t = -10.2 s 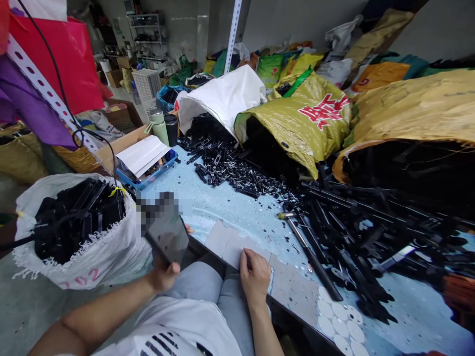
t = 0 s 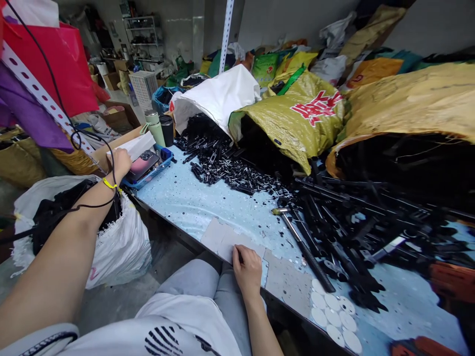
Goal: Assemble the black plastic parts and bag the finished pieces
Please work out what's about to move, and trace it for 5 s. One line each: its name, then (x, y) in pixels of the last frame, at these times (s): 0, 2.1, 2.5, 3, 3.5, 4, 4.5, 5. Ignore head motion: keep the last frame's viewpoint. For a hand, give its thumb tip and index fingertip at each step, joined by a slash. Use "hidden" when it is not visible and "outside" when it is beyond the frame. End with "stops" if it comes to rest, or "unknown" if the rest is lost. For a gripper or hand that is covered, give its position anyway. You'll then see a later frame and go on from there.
short black plastic link: hidden hidden (202, 155) (229, 224) (217, 228) (239, 239) (243, 237) (246, 238)
black plastic channel bar: hidden hidden (268, 174) (255, 249) (257, 264) (260, 246) stops
right hand: (236, 250)/(235, 248) (276, 164)/(279, 163) (278, 181)/(273, 176) (264, 255)/(264, 245) (265, 262)/(251, 252) (263, 246)/(262, 234) (263, 253)/(259, 231) (259, 251)/(258, 229)

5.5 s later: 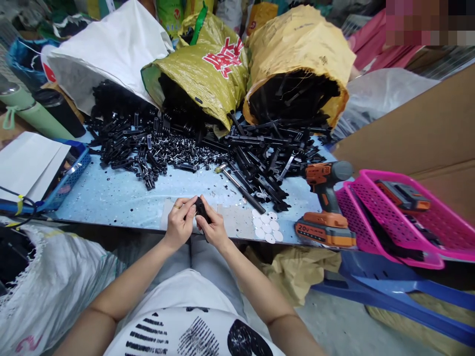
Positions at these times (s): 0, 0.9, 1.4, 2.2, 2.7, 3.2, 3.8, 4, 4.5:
short black plastic link: (194, 206) (182, 216) (183, 213) (185, 218) (184, 217) (189, 222) stops
black plastic channel bar: (202, 210) (191, 215) (191, 211) (188, 214) (187, 213) (198, 210) stops
long black plastic arm: hidden (221, 212) (223, 213) (211, 226) (211, 218) (223, 218) stops
left hand: (192, 208)/(198, 198) (196, 220)/(199, 210) (198, 215)/(198, 209) (208, 234)/(204, 212) (210, 227)/(205, 211) (200, 158)/(201, 159) (175, 208)/(178, 205) (177, 209)/(179, 205) (175, 205)/(177, 203)
right hand: (196, 217)/(199, 195) (230, 210)/(221, 208) (226, 218)/(232, 213) (212, 231)/(216, 225) (214, 222)/(218, 217) (217, 182)/(216, 179) (218, 161)/(221, 157) (227, 163)/(225, 160) unknown

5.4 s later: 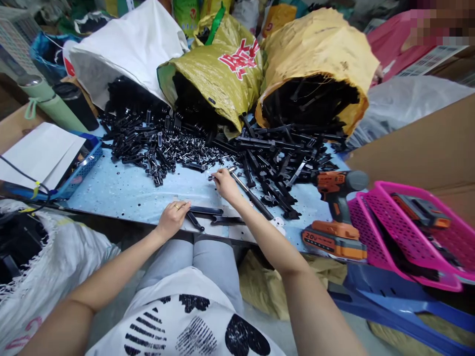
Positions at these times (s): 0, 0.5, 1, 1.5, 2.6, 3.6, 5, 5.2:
black plastic channel bar: (205, 211) (205, 211) (204, 210) (205, 212) (191, 170) stops
long black plastic arm: (228, 221) (228, 221) (228, 221) (221, 219) hidden (192, 179) stops
short black plastic link: hidden hidden hidden hidden hidden (159, 140) (201, 213) (189, 206)
black plastic channel bar: hidden hidden hidden hidden hidden (218, 145) (214, 203) (218, 207)
left hand: (187, 210)/(192, 204) (187, 212)/(193, 203) (187, 212)/(192, 203) (219, 225)/(215, 211) (209, 256)/(219, 220) (165, 156)/(162, 152) (199, 209)/(199, 211) (190, 190)/(189, 177)
right hand: (214, 180)/(212, 178) (224, 210)/(225, 212) (223, 210)/(224, 212) (223, 224)/(219, 211) (228, 202)/(208, 181) (218, 152)/(220, 142) (208, 204)/(210, 191) (200, 189)/(202, 175)

